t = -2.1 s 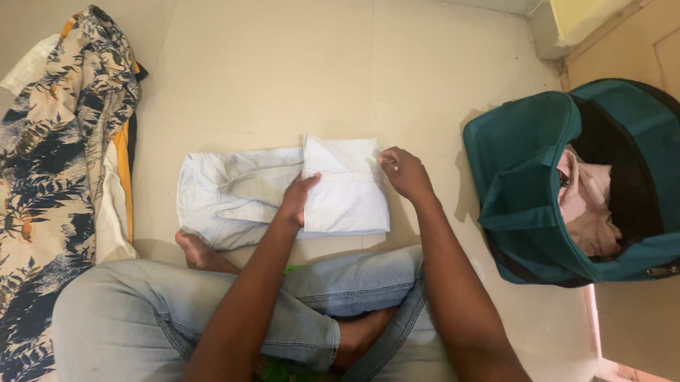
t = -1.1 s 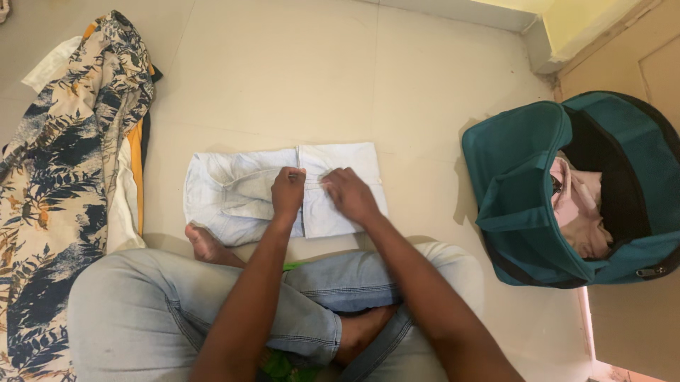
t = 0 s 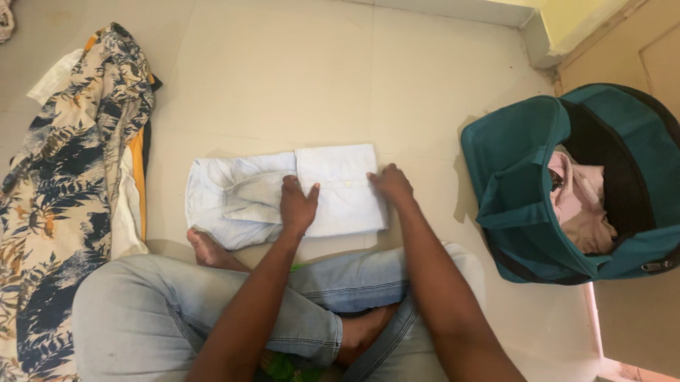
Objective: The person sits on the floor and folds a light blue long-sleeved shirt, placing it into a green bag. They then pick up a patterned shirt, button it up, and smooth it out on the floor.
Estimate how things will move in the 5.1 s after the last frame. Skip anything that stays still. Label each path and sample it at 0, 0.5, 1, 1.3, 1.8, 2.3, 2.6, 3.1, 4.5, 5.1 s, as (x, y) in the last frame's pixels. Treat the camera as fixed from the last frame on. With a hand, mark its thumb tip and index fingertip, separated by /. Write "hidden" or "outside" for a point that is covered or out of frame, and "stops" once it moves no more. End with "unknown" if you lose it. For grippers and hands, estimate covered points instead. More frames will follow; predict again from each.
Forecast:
light blue long-sleeved shirt: (287, 194) (346, 187) (323, 186) (327, 185) (326, 186) (325, 163) (315, 202) (321, 203) (579, 155) (580, 158)
left hand: (317, 186)/(295, 179) (324, 184)/(320, 180) (284, 170)/(314, 172) (276, 169)/(307, 166) (297, 194)/(274, 185) (274, 177)/(298, 170) (260, 178)/(298, 173) (298, 200)/(304, 199) (541, 250)/(572, 221) (524, 253)/(547, 227)
right hand: (368, 174)/(385, 170) (419, 164)/(419, 163) (343, 151)/(348, 155) (335, 179)/(341, 159) (357, 171)/(369, 168) (348, 203)/(348, 169) (334, 226)/(330, 199) (350, 188)/(367, 183) (561, 176)/(582, 163) (534, 191)/(530, 173)

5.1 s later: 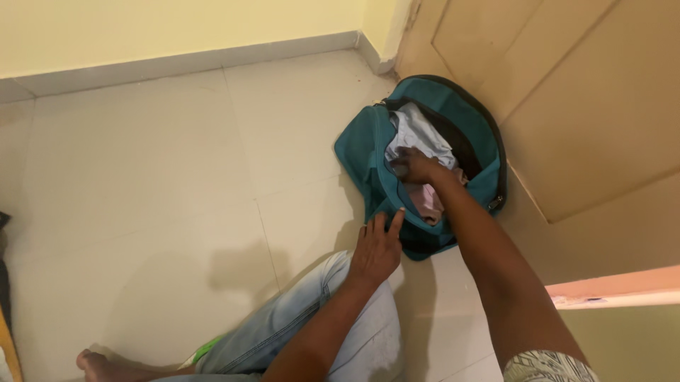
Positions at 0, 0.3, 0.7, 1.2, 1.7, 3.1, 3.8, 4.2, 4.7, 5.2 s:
left hand: (394, 238)/(399, 210) (386, 248)/(378, 220) (363, 350)/(365, 316) outside/(327, 366) (313, 381)/(314, 352) outside outside (39, 288)/outside outside outside
right hand: (401, 178)/(393, 165) (444, 155)/(439, 149) (567, 358)/(541, 322) outside outside (211, 305)/(216, 298) (212, 299)/(220, 294) (215, 302)/(219, 296) stops

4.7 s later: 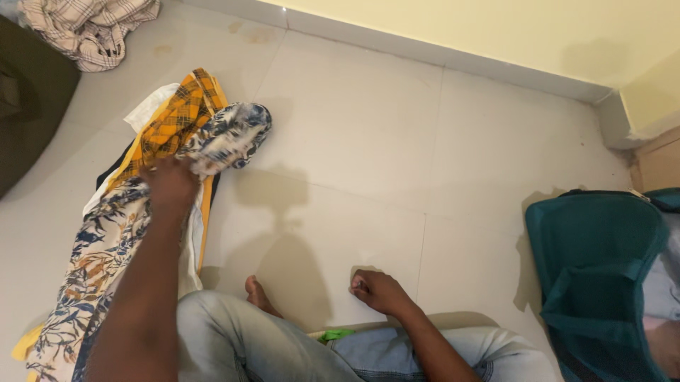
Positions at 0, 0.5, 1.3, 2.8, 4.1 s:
cream and navy leaf-patterned shirt: (143, 202) (241, 219) (433, 240) (429, 240) (393, 226)
left hand: (194, 174)/(190, 160) (240, 146)/(238, 126) (384, 228)/(362, 201) (302, 220)/(299, 221) (314, 226)/(307, 226)
right hand: (354, 291)/(359, 287) (355, 293)/(359, 288) (413, 243)/(411, 239) (510, 244)/(505, 253) (404, 274)/(403, 251)

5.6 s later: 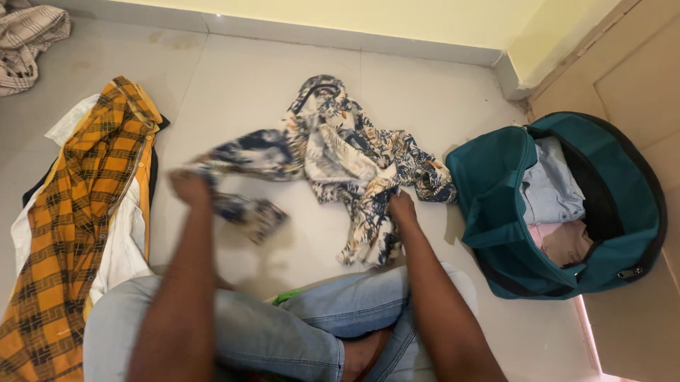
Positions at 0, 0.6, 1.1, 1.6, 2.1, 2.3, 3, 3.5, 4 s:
cream and navy leaf-patterned shirt: (340, 164) (319, 171) (308, 167) (314, 163) (315, 169) (317, 168) (315, 183) (312, 180) (315, 172)
left hand: (190, 169)/(169, 171) (298, 205)/(296, 181) (263, 186)/(252, 181) (244, 166)/(234, 160) (247, 181)/(245, 183) (254, 201)/(251, 204) (296, 247)/(299, 242) (281, 216)/(268, 192) (278, 214)/(269, 212)
right hand: (390, 195)/(392, 198) (360, 225)/(360, 206) (361, 206)/(352, 186) (387, 186)/(384, 181) (396, 192)/(408, 187) (396, 192)/(400, 188) (349, 231)/(347, 228) (348, 222)/(359, 192) (397, 227)/(400, 216)

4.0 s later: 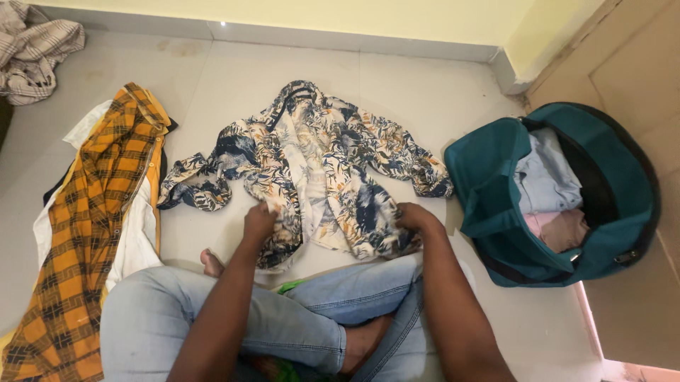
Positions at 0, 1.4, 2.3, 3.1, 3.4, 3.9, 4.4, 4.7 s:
cream and navy leaf-patterned shirt: (313, 170) (317, 180) (316, 186) (315, 146) (320, 157) (323, 160) (317, 164) (317, 166)
left hand: (278, 210)/(270, 208) (332, 269)/(340, 260) (328, 173)/(320, 159) (327, 189)/(327, 185) (349, 247)/(352, 231) (330, 263)/(335, 257) (278, 228)/(274, 215) (271, 214)/(269, 213)
right hand: (393, 222)/(396, 212) (348, 228)/(353, 223) (350, 214)/(363, 215) (366, 187)/(366, 173) (370, 201)/(378, 199) (412, 176)/(414, 168) (346, 227)/(339, 214) (353, 237)/(351, 212)

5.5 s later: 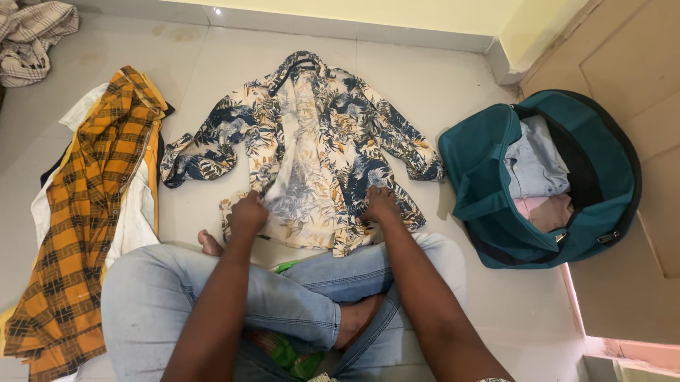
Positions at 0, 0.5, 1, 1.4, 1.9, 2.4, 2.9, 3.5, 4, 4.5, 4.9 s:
left hand: (260, 202)/(257, 197) (314, 227)/(316, 219) (304, 222)/(299, 210) (312, 218)/(307, 215) (324, 218)/(320, 212) (325, 215)/(325, 219) (325, 214)/(323, 211) (316, 214)/(320, 199) (303, 203)/(305, 198) (324, 219)/(323, 211) (323, 216)/(323, 212)
right hand: (358, 222)/(371, 194) (357, 217)/(365, 197) (339, 213)/(342, 205) (332, 215)/(331, 203) (332, 215)/(331, 217) (331, 212)/(330, 215) (345, 213)/(341, 204) (333, 225)/(336, 226) (346, 209)/(345, 198) (333, 215)/(332, 204) (331, 215)/(331, 205)

